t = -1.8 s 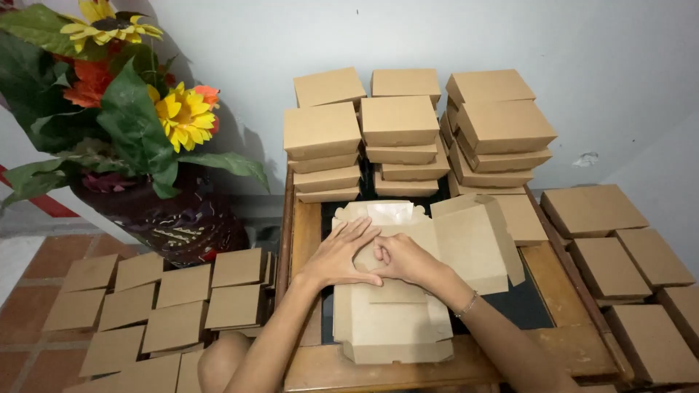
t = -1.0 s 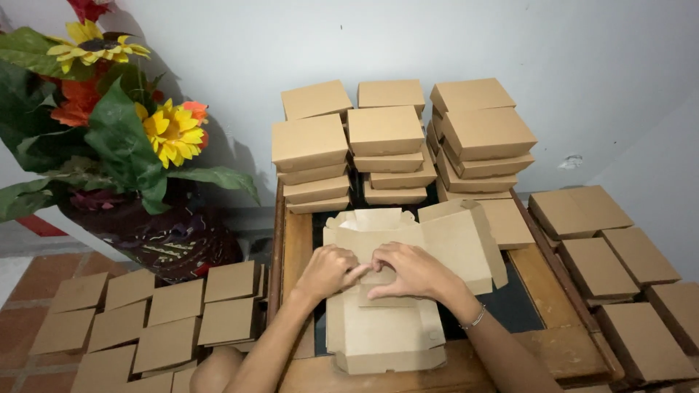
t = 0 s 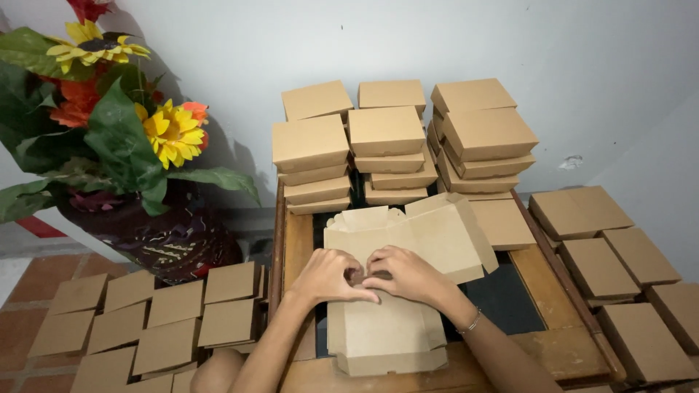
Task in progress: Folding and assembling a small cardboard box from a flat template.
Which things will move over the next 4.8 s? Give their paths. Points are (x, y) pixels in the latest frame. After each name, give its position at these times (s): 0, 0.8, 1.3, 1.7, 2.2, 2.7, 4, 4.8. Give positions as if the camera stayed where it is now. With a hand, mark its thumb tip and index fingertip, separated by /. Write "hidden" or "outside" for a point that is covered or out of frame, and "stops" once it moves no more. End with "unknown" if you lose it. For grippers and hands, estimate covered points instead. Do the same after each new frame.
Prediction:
left hand: (374, 300)/(353, 285) (360, 274)/(358, 271) (357, 273)/(362, 264) (360, 276)/(360, 275) (366, 273)/(363, 275) (368, 263)/(355, 279) (373, 272)/(362, 261) (379, 273)/(371, 262)
right hand: (364, 284)/(371, 283) (380, 278)/(391, 273) (386, 286)/(390, 263) (383, 286)/(387, 260) (371, 286)/(378, 260) (361, 286)/(358, 254) (375, 286)/(384, 261) (377, 287)/(388, 272)

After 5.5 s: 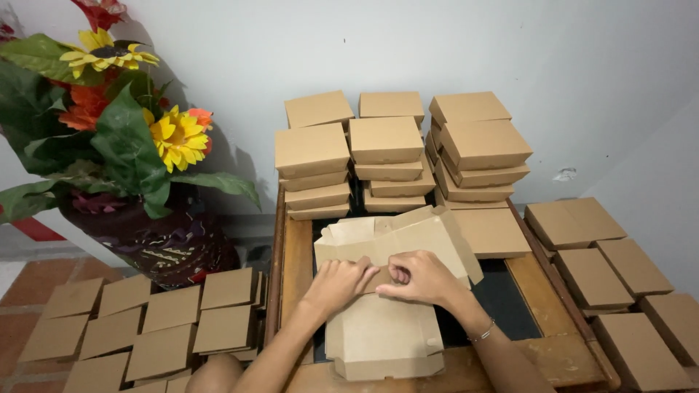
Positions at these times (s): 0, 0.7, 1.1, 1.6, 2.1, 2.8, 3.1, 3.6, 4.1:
brown cardboard box template: (399, 250) (393, 243) (379, 247) (375, 251) stops
left hand: (373, 270)/(362, 275) (372, 265)/(360, 273) (356, 259)/(342, 266) (383, 279)/(370, 287) (373, 275)/(359, 288) (385, 285)/(367, 287) (387, 285)/(367, 290) (386, 286)/(367, 287) (384, 285)/(369, 279)
right hand: (379, 290)/(399, 282) (390, 264)/(408, 267) (391, 292)/(391, 279) (384, 286)/(391, 291) (376, 284)/(374, 284) (384, 287)/(386, 277) (387, 288)/(388, 280) (390, 272)/(387, 278) (382, 277)/(387, 279)

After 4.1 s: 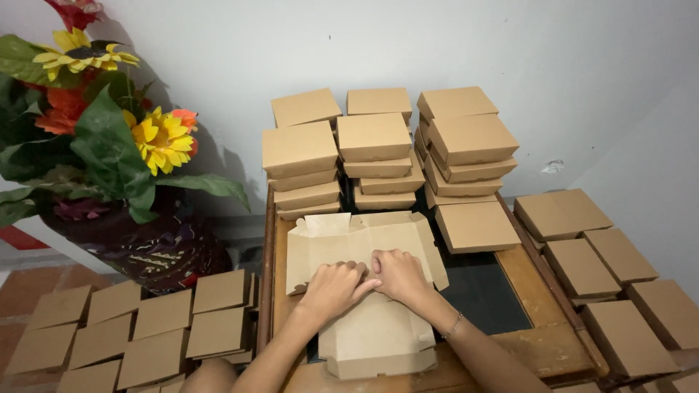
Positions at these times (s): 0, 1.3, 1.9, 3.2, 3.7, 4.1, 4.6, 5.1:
brown cardboard box template: (365, 249) (364, 248) (354, 248) (349, 249) stops
left hand: (376, 283)/(361, 278) (371, 287)/(366, 274) (358, 287)/(355, 284) (362, 290)/(362, 282) (369, 288)/(369, 282) stops
right hand: (374, 276)/(380, 277) (386, 312)/(393, 281) (380, 293)/(379, 288) (402, 290)/(405, 265) (399, 293)/(402, 265) (385, 290)/(390, 264) (370, 289)/(378, 262) (370, 285)/(371, 262)

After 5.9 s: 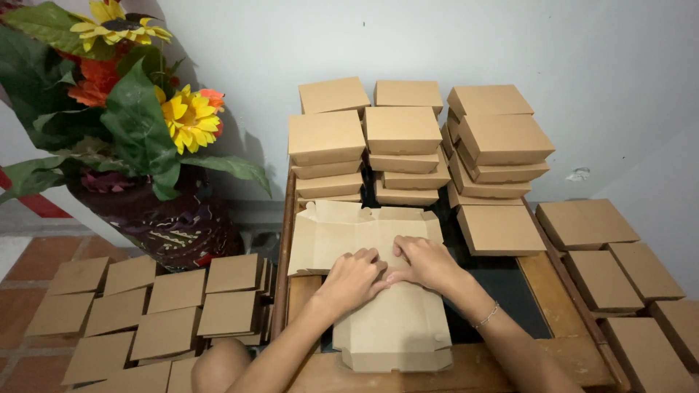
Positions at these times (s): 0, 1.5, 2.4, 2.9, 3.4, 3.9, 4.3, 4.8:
brown cardboard box template: (367, 239) (363, 238) (346, 239) (346, 240) (345, 245) stops
left hand: (387, 285)/(383, 268) (388, 282)/(386, 270) (367, 275)/(366, 273) (393, 281)/(386, 276) (401, 295)/(399, 283) (387, 281)/(383, 284) stops
right hand: (390, 283)/(399, 258) (401, 287)/(407, 281) (406, 301)/(402, 275) (404, 289)/(406, 281) (409, 275)/(418, 273) (413, 278)/(420, 266) (408, 280)/(418, 267) (401, 278)/(418, 267)

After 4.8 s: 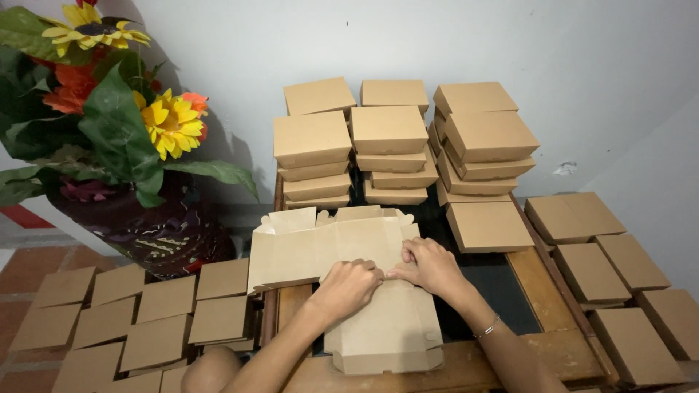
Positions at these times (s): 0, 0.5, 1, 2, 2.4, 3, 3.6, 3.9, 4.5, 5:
brown cardboard box template: (334, 249) (335, 249) (334, 249) (334, 249) (334, 249) (334, 254) (338, 250) (340, 242) (352, 264) (347, 304)
left hand: (379, 278)/(376, 283) (377, 280)/(376, 279) (375, 279)/(374, 277) (374, 279)/(373, 277) (374, 280)/(373, 277) (381, 279)/(376, 283) (354, 292)/(325, 290) (317, 296)/(307, 300) (318, 300)/(295, 321) (320, 277)/(333, 259)
right hand: (391, 277)/(408, 266) (394, 278)/(409, 264) (397, 278)/(409, 265) (399, 277)/(409, 264) (408, 273)/(416, 259) (406, 252)/(416, 254) (399, 265)/(400, 264) (405, 249)/(405, 247) (409, 263)/(418, 239) (398, 283)/(395, 263)

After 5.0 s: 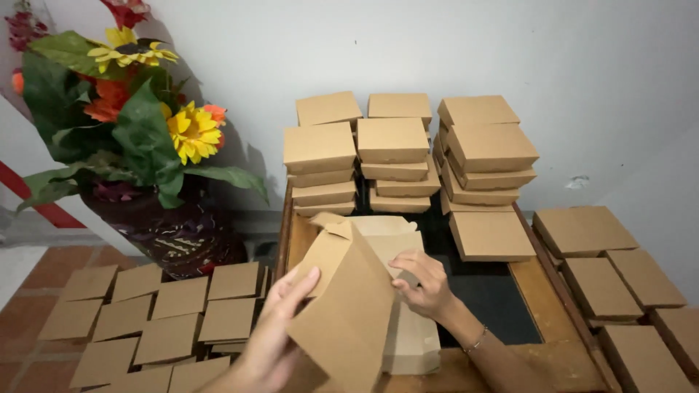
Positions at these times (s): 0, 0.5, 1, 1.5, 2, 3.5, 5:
brown cardboard box template: (344, 300) (301, 253) (318, 273) (333, 258) (331, 249) (331, 243) (340, 245)
left hand: (317, 272)/(332, 257) (361, 272)/(353, 275) (369, 270)/(379, 286) (379, 269)/(376, 277) (373, 260)/(374, 271) (366, 256)/(367, 264) (367, 256)/(363, 258)
right hand: (394, 284)/(392, 265) (390, 268)/(381, 268) (384, 277)/(382, 257) (390, 266)/(387, 246) (388, 263)/(386, 246) (377, 264)/(383, 248) (378, 259)/(392, 256)

